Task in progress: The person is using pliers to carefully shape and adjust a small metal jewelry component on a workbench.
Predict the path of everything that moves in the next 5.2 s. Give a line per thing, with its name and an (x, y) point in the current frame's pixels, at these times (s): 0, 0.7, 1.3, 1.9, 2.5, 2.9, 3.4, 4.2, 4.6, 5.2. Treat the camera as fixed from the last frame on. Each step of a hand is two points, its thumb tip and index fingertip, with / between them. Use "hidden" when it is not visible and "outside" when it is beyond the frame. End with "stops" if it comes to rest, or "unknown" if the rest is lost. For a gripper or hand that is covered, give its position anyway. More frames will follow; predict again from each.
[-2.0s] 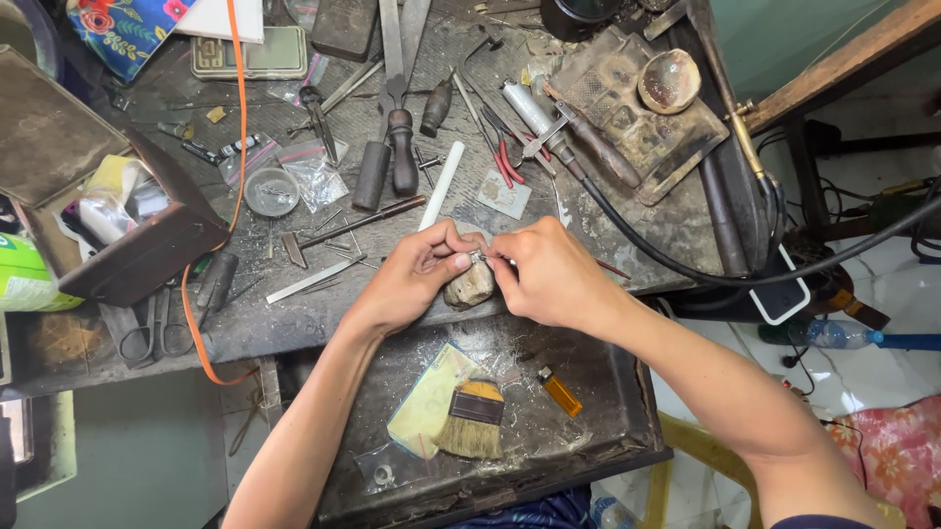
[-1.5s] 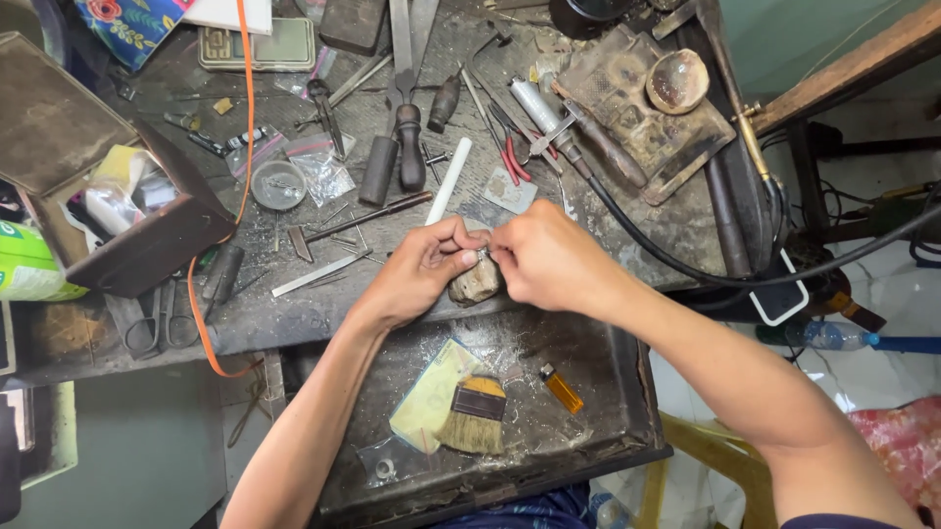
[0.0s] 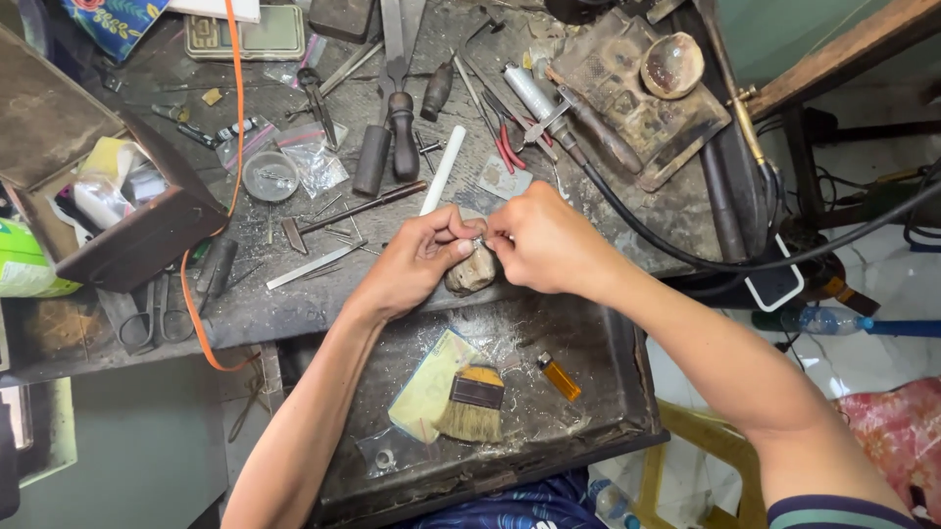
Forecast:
small silver jewelry piece: (476, 242) (475, 243) (477, 243) (477, 243) (478, 241) (476, 241) (474, 239) (471, 226) (469, 221) (482, 239)
thin metal graver tool: (503, 237) hidden hidden hidden (527, 240) (522, 247) (524, 253) (516, 255) (517, 258) (524, 255)
left hand: (472, 244)/(473, 241) (471, 243)/(470, 240) (472, 242)/(471, 239) (474, 243)/(469, 242) (472, 240)/(475, 235) (470, 243)/(477, 231) (467, 241)/(477, 225) (462, 219)/(477, 207) (470, 235)/(478, 194) (474, 240)/(478, 237)
right hand: (499, 242)/(515, 255) (502, 263)/(514, 276) (501, 256)/(518, 269) (496, 250)/(511, 261) (511, 241)/(502, 234) (507, 239)/(485, 233) (506, 242)/(480, 237) (493, 242)/(476, 232) (492, 244)/(476, 230) (513, 250)/(496, 247)

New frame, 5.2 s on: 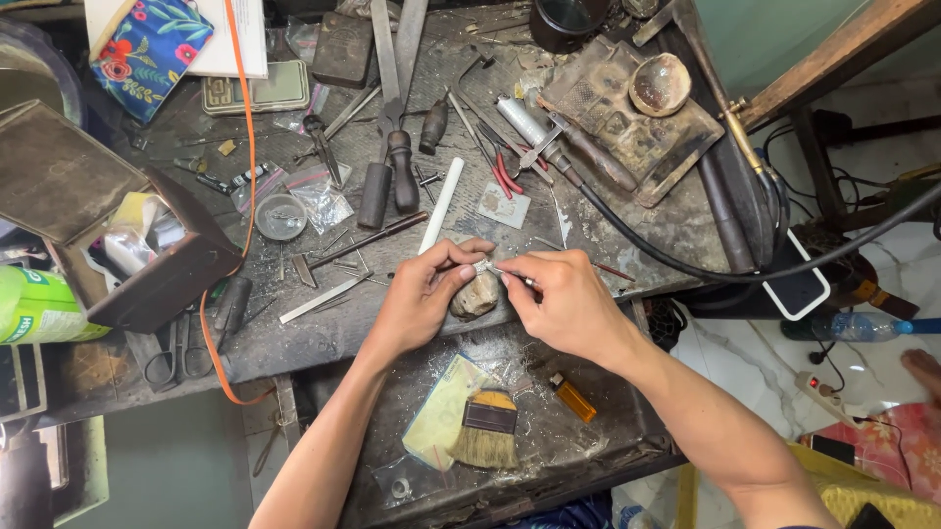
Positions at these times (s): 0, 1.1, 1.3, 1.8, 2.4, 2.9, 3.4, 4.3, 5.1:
thin metal graver tool: (522, 279) (516, 271) (516, 271) (501, 268) (491, 266) (504, 266) (510, 265) (492, 267) (511, 267)
right hand: (511, 275)/(494, 273) (504, 269)/(504, 281) (504, 269)/(505, 282) (505, 267)/(515, 283) (503, 275)/(517, 292) (497, 272)/(514, 286) stops

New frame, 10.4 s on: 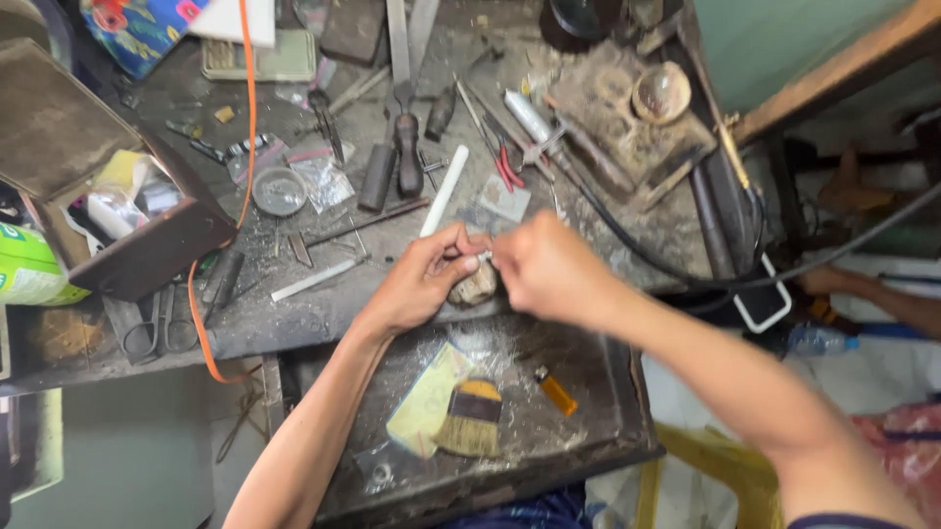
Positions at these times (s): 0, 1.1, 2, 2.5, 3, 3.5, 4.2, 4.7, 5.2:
thin metal graver tool: hidden (517, 257) (516, 259) (492, 255) (508, 253) (506, 259) (516, 260) (523, 261) (522, 267)
right hand: (502, 273)/(517, 285) (506, 259)/(500, 265) (505, 255)/(508, 269) (505, 259)/(516, 277) (501, 259)/(512, 271) (502, 269)/(512, 281) (508, 269)/(516, 275) (516, 256)/(515, 269) (515, 267)/(503, 264)

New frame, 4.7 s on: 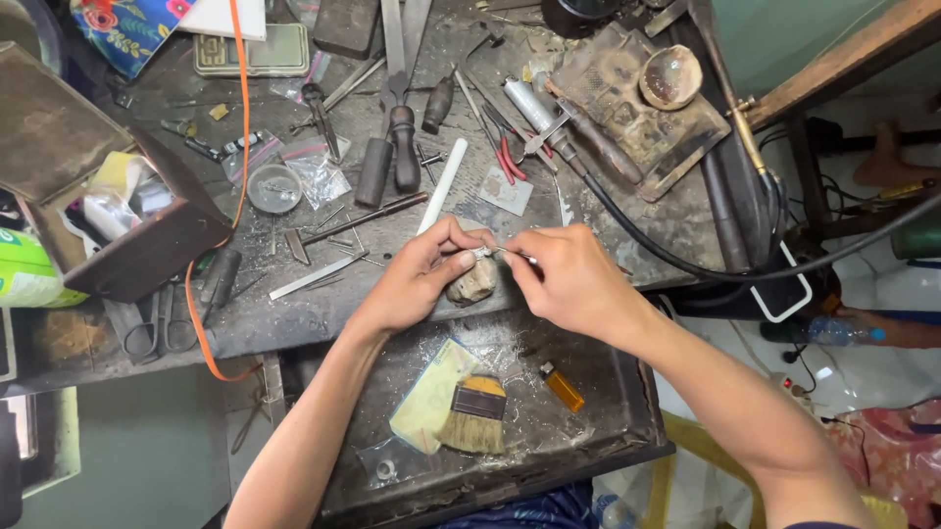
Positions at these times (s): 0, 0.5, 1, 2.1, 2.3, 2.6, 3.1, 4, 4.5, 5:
thin metal graver tool: (522, 257) (520, 263) (515, 259) (495, 252) (494, 251) (493, 252) hidden hidden (511, 263) (512, 265)
right hand: (515, 251)/(514, 265) (513, 263)/(501, 260) (503, 256)/(496, 262) (504, 254)/(512, 271) (503, 252)/(513, 271) (502, 253)/(519, 269) (503, 262)/(513, 279) (506, 270)/(512, 282) (507, 256)/(522, 278) (506, 256)/(517, 281)

